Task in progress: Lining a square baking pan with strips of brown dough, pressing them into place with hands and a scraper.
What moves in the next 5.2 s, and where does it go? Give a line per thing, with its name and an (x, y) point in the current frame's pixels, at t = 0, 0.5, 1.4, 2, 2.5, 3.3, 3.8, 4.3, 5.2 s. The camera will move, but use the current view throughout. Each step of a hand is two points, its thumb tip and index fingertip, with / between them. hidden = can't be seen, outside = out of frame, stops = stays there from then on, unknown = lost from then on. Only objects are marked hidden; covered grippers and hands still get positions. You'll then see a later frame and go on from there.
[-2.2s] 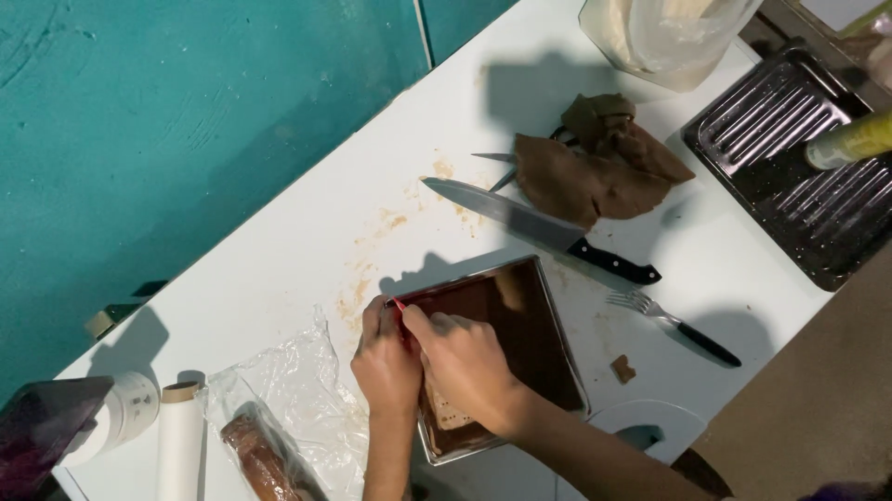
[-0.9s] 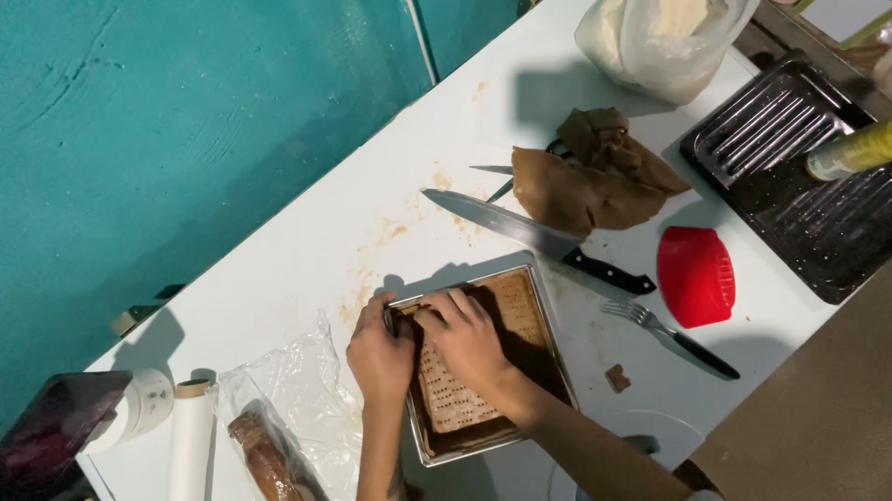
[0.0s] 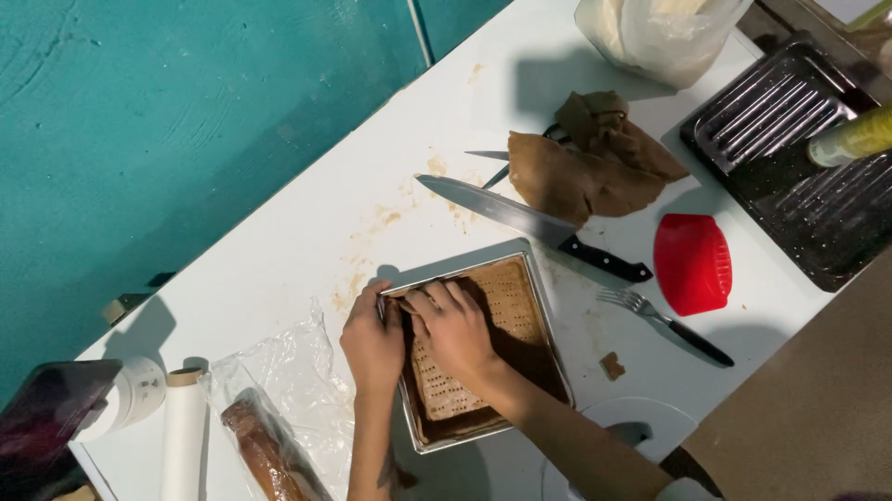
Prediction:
small square brown dough piece: hidden (425, 309) (641, 227) stops
left hand: (389, 302)/(383, 280) (391, 304)/(385, 282) (376, 318)/(372, 299) (371, 337)/(362, 317) stops
right hand: (419, 314)/(415, 297) (426, 316)/(428, 301) (426, 374)/(416, 324) (412, 368)/(392, 325) (394, 349)/(377, 334) (397, 352)/(380, 338) (397, 352)/(385, 338) (388, 352)/(378, 330) (386, 343)/(375, 328)

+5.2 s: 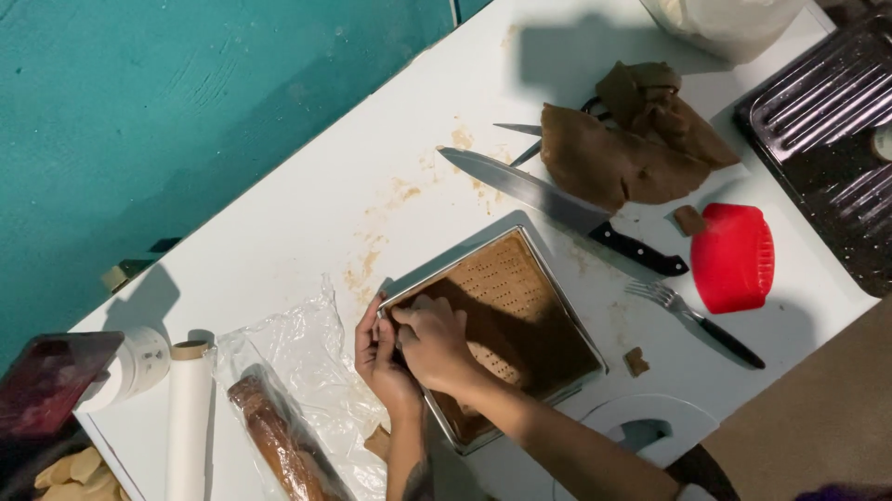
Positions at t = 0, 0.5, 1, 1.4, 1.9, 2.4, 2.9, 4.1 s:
right hand: (405, 326)/(393, 309) (404, 329)/(394, 320) (439, 342)/(417, 310) (433, 351)/(408, 316) (423, 344)/(405, 317) (434, 359)/(402, 325) (434, 369)/(408, 336) (469, 408)/(434, 371)

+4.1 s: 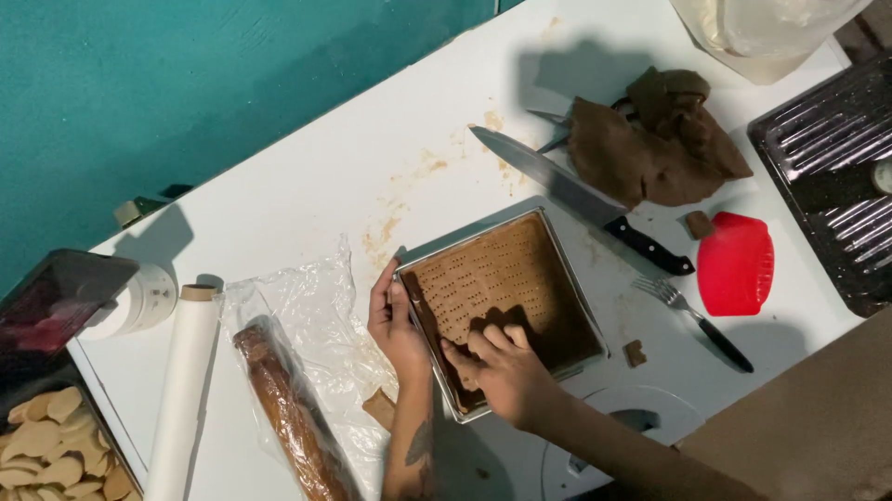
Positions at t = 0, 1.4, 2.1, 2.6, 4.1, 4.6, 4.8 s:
left hand: (396, 283)/(395, 263) (393, 284)/(393, 263) (408, 297)/(383, 274) (424, 298)/(380, 267) (414, 300)/(397, 279) stops
right hand: (478, 383)/(447, 343) (470, 403)/(465, 385) (482, 398)/(457, 355) (446, 435)/(455, 378) (437, 345)/(433, 275) (447, 345)/(439, 286) (448, 358)/(442, 295)

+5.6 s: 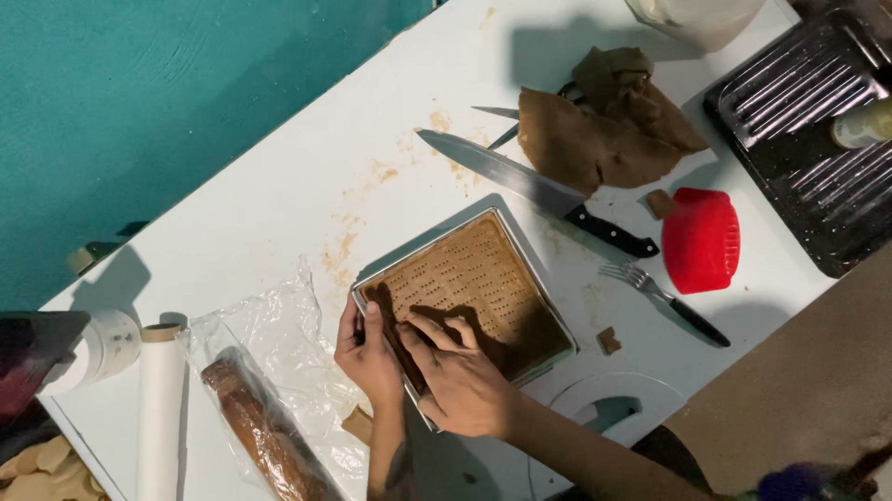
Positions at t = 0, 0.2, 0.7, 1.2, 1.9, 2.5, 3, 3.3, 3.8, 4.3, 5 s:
right hand: (427, 393)/(407, 329) (435, 400)/(413, 332) (436, 428)/(418, 354) (440, 442)/(428, 365) (454, 456)/(440, 380) (456, 458)/(452, 398) (440, 448)/(446, 399) (419, 466)/(433, 370) (395, 392)/(409, 322) (386, 359)/(400, 291) (358, 359)/(393, 278)

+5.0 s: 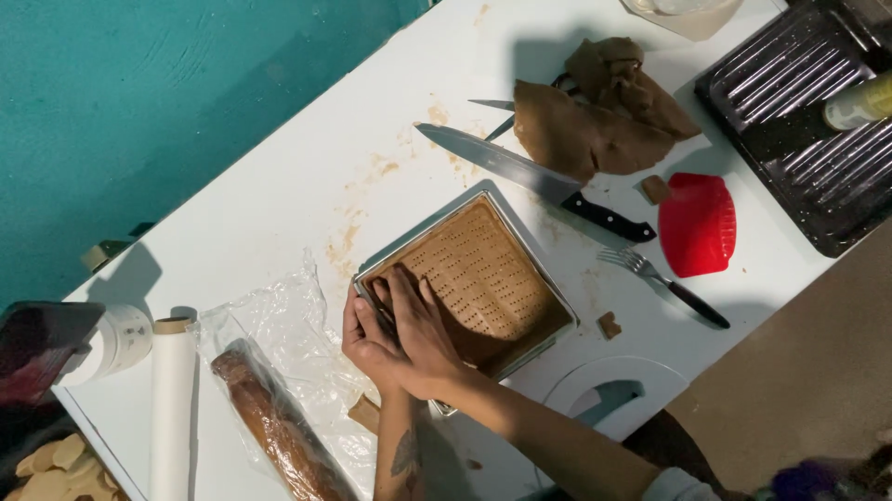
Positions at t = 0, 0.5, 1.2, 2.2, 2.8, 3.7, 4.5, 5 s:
right hand: (360, 350)/(393, 271) (378, 273)/(378, 277) (364, 262)/(369, 284) (396, 326)/(382, 298) (413, 336)/(399, 316) (446, 372)/(421, 334) (455, 434)/(452, 377) (464, 461)/(462, 400)

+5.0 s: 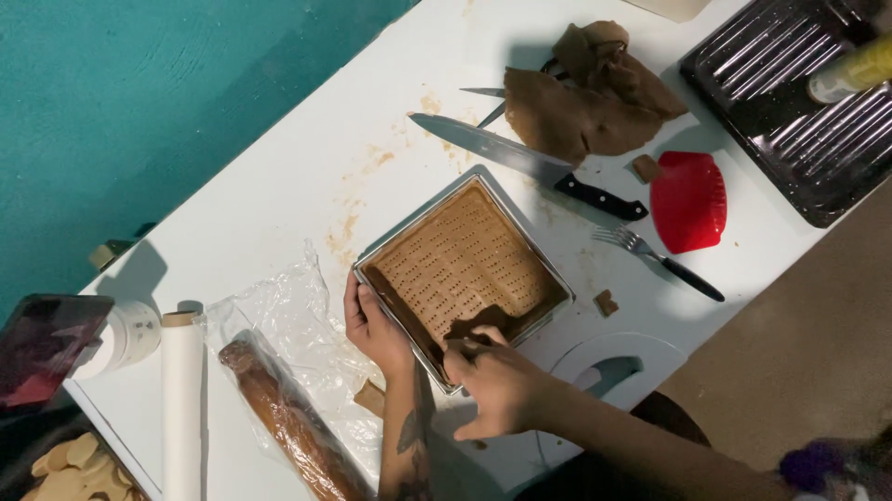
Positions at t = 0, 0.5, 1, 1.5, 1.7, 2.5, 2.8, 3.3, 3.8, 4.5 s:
left hand: (363, 289)/(356, 269) (363, 291)/(358, 271) (364, 289)/(358, 270) (364, 291)/(360, 272) (363, 291)/(358, 271) (360, 292)/(356, 271) (362, 289)/(358, 269) (364, 287)/(359, 268) (366, 291)/(361, 272) (420, 378)/(401, 351)
right hand: (461, 437)/(457, 379) (458, 417)/(453, 366) (430, 441)/(448, 349) (386, 381)/(415, 284) (384, 372)/(402, 291) (397, 439)/(430, 328) (450, 443)/(454, 321) (458, 450)/(440, 320) (452, 441)/(449, 329) (433, 422)/(426, 310)

